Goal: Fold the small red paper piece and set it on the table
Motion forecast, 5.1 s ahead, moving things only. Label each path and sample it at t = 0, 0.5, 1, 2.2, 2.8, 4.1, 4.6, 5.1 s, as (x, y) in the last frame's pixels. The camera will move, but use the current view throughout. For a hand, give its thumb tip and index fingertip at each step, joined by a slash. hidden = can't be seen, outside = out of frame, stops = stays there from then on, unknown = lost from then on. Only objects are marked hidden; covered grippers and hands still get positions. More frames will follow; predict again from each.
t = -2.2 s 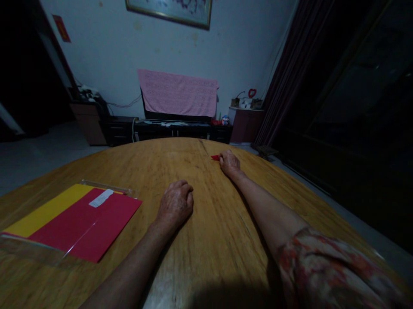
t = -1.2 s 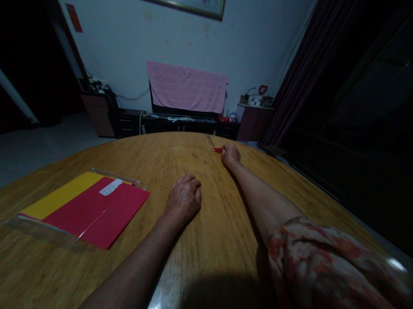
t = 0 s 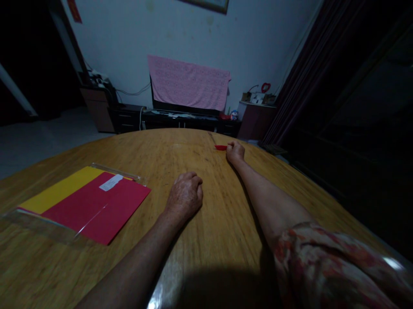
small red folded paper: (222, 148) (222, 147) (222, 147) (222, 147) (222, 147) (178, 158) (185, 162) (188, 166)

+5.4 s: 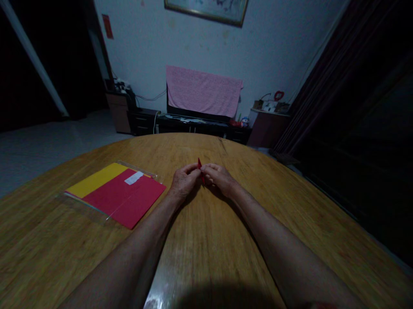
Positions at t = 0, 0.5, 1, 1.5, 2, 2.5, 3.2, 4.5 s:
left hand: (204, 171)/(206, 166) (205, 171)/(206, 167) (204, 169)/(204, 166) (200, 163)/(200, 159) (200, 165)/(198, 167) (200, 166)/(196, 170) (200, 168)/(199, 169) (196, 166)/(194, 164)
right hand: (201, 168)/(202, 173) (201, 169)/(203, 174) (200, 172)/(196, 171) (202, 173)/(197, 173) (203, 174)/(200, 171) (204, 176)/(201, 171) (207, 173)/(205, 167) (213, 161)/(213, 161)

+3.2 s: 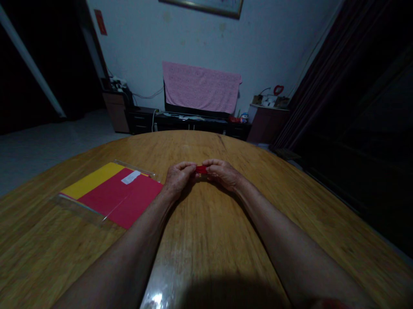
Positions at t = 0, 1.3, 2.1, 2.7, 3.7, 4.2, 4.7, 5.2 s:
small red folded paper: (201, 170) (201, 161) (202, 165) (202, 169) (203, 173) stops
left hand: (198, 165)/(198, 166) (194, 163)/(192, 161) (196, 166)/(196, 163) (194, 170)/(197, 168) (195, 173)/(200, 171) stops
right hand: (206, 170)/(204, 164) (211, 157)/(212, 157) (210, 162)/(211, 161) (209, 167)/(207, 167) (210, 169)/(209, 175) (210, 169)/(210, 175) (217, 172)/(215, 170) (217, 170)/(215, 173)

